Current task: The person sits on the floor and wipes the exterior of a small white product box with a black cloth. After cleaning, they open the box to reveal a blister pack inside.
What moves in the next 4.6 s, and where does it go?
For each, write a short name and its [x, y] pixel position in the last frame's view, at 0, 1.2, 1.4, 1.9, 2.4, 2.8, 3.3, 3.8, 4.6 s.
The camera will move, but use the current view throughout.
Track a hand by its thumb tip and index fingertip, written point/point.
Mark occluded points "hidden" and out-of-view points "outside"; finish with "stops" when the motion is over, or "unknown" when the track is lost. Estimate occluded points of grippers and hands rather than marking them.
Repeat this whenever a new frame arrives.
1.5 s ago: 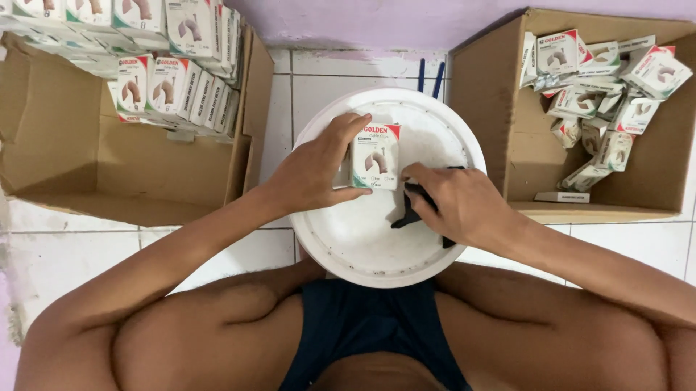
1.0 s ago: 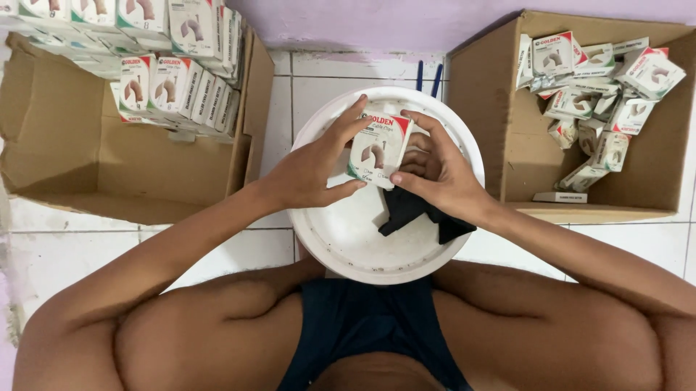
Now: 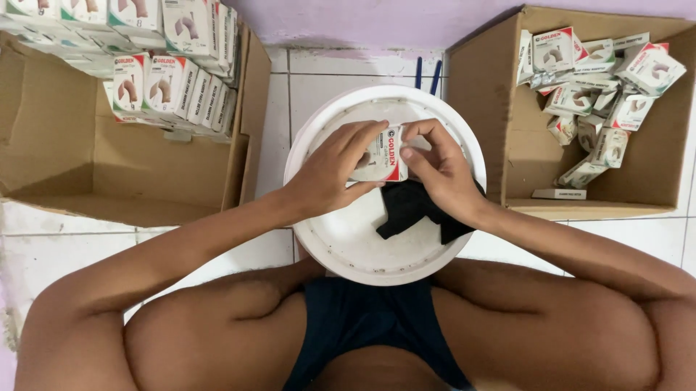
small white Golden product box: [377, 154] [361, 166] [366, 169] [375, 167] [369, 139] stops
clear plastic packet of white clips: hidden hidden hidden [412, 178] [470, 123] [391, 174] [374, 194] [371, 199] [365, 195]
left hand: [380, 183]/[387, 125] [367, 195]/[384, 141] [364, 195]/[386, 146] [370, 194]/[391, 143] [390, 187]/[387, 94] [386, 177]/[393, 141] [366, 200]/[373, 166] [368, 208]/[372, 166] [354, 205]/[357, 157]
right hand: [404, 150]/[406, 143] [414, 192]/[399, 184] [405, 170]/[397, 171] [407, 169]/[414, 170] [510, 111]/[493, 110] [419, 166]/[418, 151] [403, 189]/[401, 178] [397, 187]/[398, 189] [397, 179]/[396, 179]

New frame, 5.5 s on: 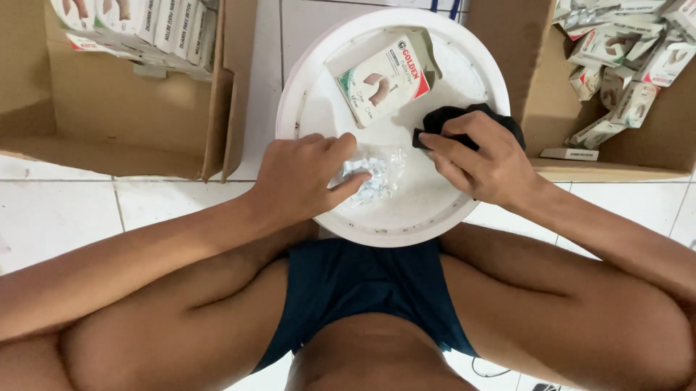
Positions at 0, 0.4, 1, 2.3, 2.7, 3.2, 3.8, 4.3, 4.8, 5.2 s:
black cloth: [465, 127] [464, 148] [469, 136] [472, 133] [472, 130] [469, 136] [467, 136] [476, 131] [474, 135] [465, 145]
clear plastic packet of white clips: [370, 176] [376, 181] [377, 173] [377, 158] stops
left hand: [360, 177]/[345, 160] [375, 198]/[382, 177] [368, 186]/[385, 161] [369, 171]/[380, 151] [365, 169]/[381, 148] [356, 171]/[379, 151] [355, 172]/[378, 154] [357, 176]/[380, 154] stops
right hand: [436, 149]/[428, 142] [400, 191]/[398, 187] [409, 166]/[404, 159] [409, 158]/[398, 144] [417, 151]/[405, 133] [413, 174]/[397, 158] [406, 180]/[391, 162] [412, 153]/[394, 130] [412, 181]/[418, 170] [422, 162]/[463, 178]

